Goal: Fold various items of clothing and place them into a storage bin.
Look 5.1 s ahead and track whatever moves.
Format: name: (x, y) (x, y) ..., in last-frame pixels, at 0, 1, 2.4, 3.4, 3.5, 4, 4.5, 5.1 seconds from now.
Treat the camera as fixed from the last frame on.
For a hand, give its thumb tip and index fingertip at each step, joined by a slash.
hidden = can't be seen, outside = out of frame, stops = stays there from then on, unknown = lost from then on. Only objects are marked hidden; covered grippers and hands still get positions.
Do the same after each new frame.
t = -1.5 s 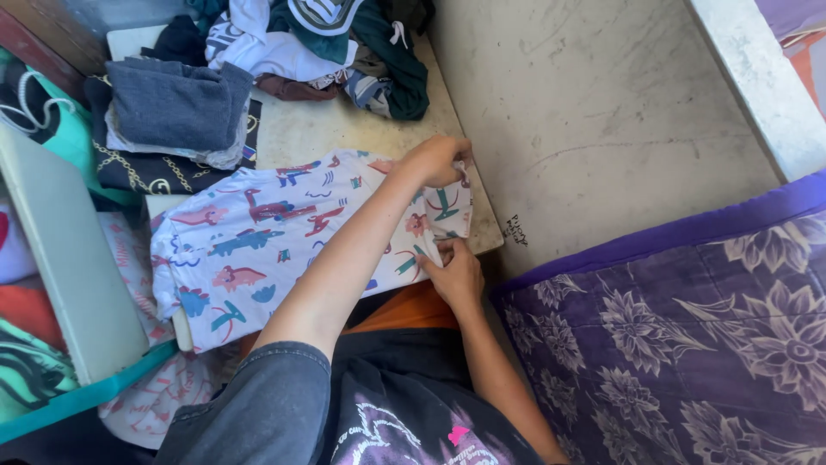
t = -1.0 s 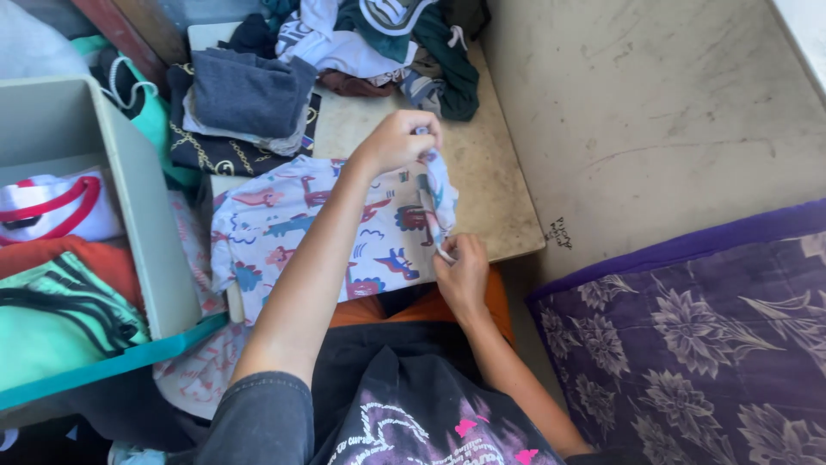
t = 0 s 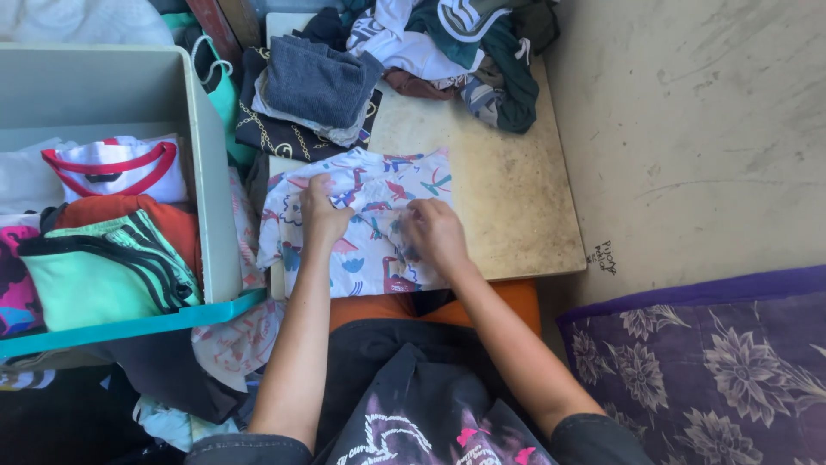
white dinosaur-print shirt: (361, 226) (363, 228) (428, 209) (472, 211) (474, 207) (471, 208) (471, 202) (471, 200)
left hand: (351, 204)/(326, 175) (423, 178)/(410, 145) (337, 183)/(328, 171) (535, 169)/(505, 145) (525, 185)/(512, 158) (427, 152)/(426, 145) (461, 173)/(452, 148) (518, 250)/(503, 205)
right hand: (409, 219)/(409, 203) (424, 239)/(439, 239) (364, 262)/(385, 256) (499, 258)/(503, 249) (499, 250)/(505, 247) (498, 182)/(525, 172) (526, 200)/(544, 182) (507, 201)/(520, 204)

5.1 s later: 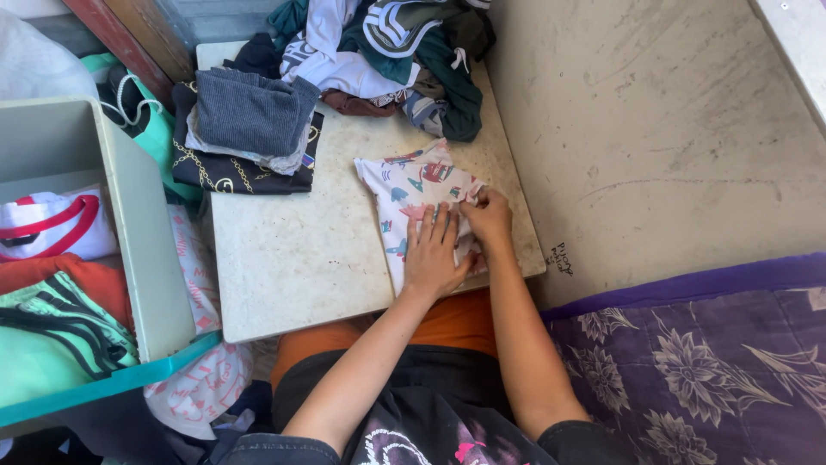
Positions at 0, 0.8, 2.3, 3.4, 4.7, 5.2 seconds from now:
white dinosaur-print shirt: (419, 209) (418, 218) (388, 237) (394, 227) (384, 208) (378, 206)
left hand: (471, 256)/(451, 212) (415, 201)/(408, 188) (383, 317)/(396, 276) (376, 204)/(386, 211) (376, 196)/(343, 180) (406, 213)/(387, 187)
right hand: (457, 205)/(471, 207) (431, 249)/(427, 227) (429, 313)/(405, 262) (422, 224)/(418, 222) (408, 176)/(424, 184) (415, 173)/(431, 181)

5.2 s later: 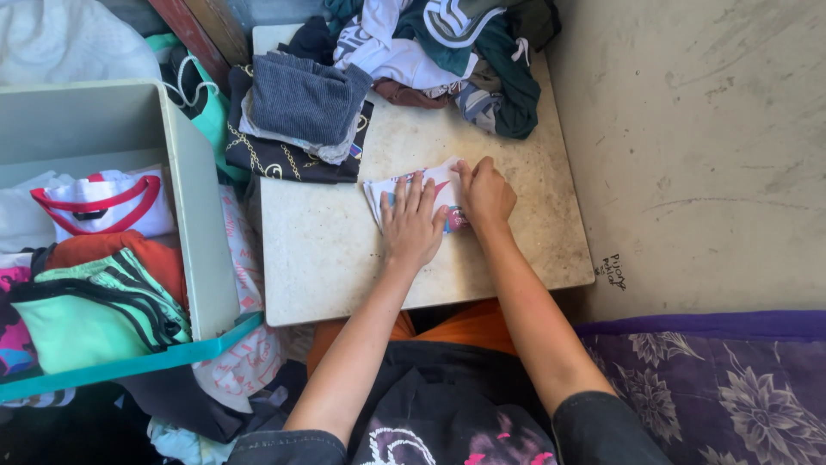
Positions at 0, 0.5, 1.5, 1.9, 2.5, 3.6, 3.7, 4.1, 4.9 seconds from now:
white dinosaur-print shirt: (418, 199) (414, 200) (400, 231) (302, 208) (311, 228) (318, 215) stops
olive shorts with white stripes: (467, 18) (467, 18) (467, 18) (467, 18) (467, 18) outside outside (535, 54) (462, 190)
left hand: (445, 208)/(428, 179) (430, 206)/(410, 173) (379, 208)/(375, 207) (354, 196)/(337, 181) (337, 223)/(313, 201) (453, 19)/outside (461, 16)/outside (518, 35)/(516, 40) (389, 62)/(403, 76)
right hand: (458, 167)/(474, 176) (430, 206)/(439, 164) (369, 265)/(391, 215) (342, 203)/(352, 192) (355, 229)/(353, 204) (494, 106)/(513, 63) (490, 105)/(509, 61) (518, 84)/(549, 32) (534, 176)/(536, 162)

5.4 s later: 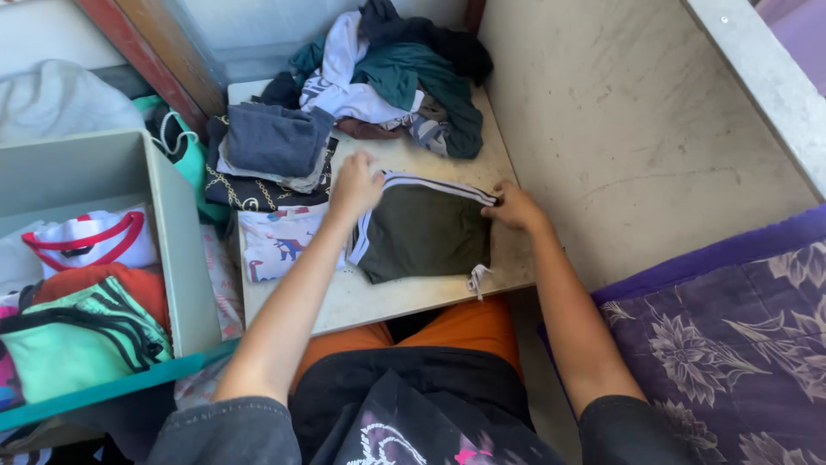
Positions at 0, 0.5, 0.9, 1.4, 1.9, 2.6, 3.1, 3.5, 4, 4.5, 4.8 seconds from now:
olive shorts with white stripes: (419, 230) (415, 238) (406, 188) (369, 163) (385, 255) (413, 259) (412, 242) (408, 241) (408, 248) stops
left hand: (381, 174)/(369, 162) (475, 242)/(468, 199) (336, 130)/(328, 114) (281, 130)/(262, 133) (300, 219)/(291, 201) (390, 257)/(381, 226) (419, 272)/(403, 237) (383, 272)/(381, 254) (418, 288)/(418, 281) (422, 289)/(421, 281) (412, 288)/(411, 287)
right hand: (481, 212)/(492, 196) (465, 229)/(465, 218) (515, 159)/(509, 154) (481, 139)/(492, 123) (524, 196)/(526, 177) (442, 249)/(455, 212) (434, 253)/(449, 217) (443, 251)/(455, 219) (412, 214)/(416, 191) (419, 215)/(419, 199) (418, 219)/(424, 211)

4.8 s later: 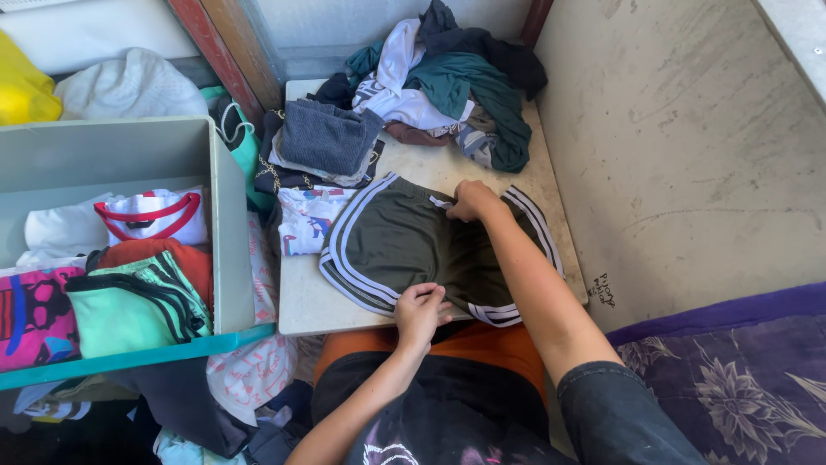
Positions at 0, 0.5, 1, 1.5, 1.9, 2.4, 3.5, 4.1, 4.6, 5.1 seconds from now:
olive shorts with white stripes: (441, 249) (464, 233) (465, 184) (459, 152) (442, 225) (445, 249) (447, 258) (451, 254) (449, 219) (450, 218)
left hand: (439, 287)/(438, 286) (404, 208)/(401, 197) (402, 168)/(405, 149) (406, 106)/(408, 94) (384, 263)/(398, 258) (423, 272)/(423, 258) (419, 205)/(409, 177) (454, 239)/(443, 203) (453, 203)/(436, 168) (440, 194)/(434, 168)
right hand: (451, 217)/(458, 209) (527, 190)/(509, 167) (520, 192)/(519, 162) (528, 146)/(530, 134) (509, 249)/(506, 231) (499, 246)/(500, 236) (501, 225)/(519, 223) (465, 239)/(499, 207) (459, 201)/(490, 167) (468, 197)/(486, 170)

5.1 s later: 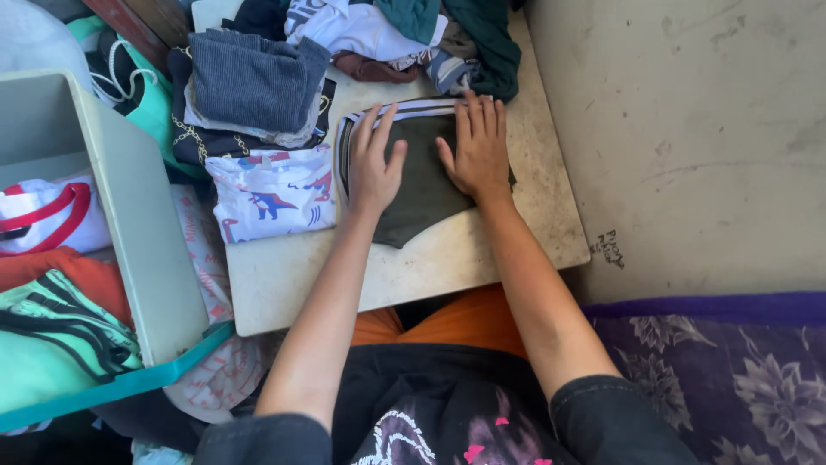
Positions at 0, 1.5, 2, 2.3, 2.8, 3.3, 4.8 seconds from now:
olive shorts with white stripes: (419, 171) (422, 182) (437, 190) (448, 194) (428, 212) (430, 232) (429, 189)
left hand: (403, 142)/(392, 107) (427, 235)/(407, 219) (419, 249)/(431, 230) (379, 256)/(412, 231) (401, 279)/(403, 263) (391, 309)/(408, 284) (429, 197)/(413, 158)
right hand: (439, 140)/(460, 103) (460, 191)/(468, 173) (469, 249)/(462, 227) (455, 297)/(461, 252) (478, 294)/(464, 269) (480, 296)/(467, 282) (432, 194)/(452, 143)

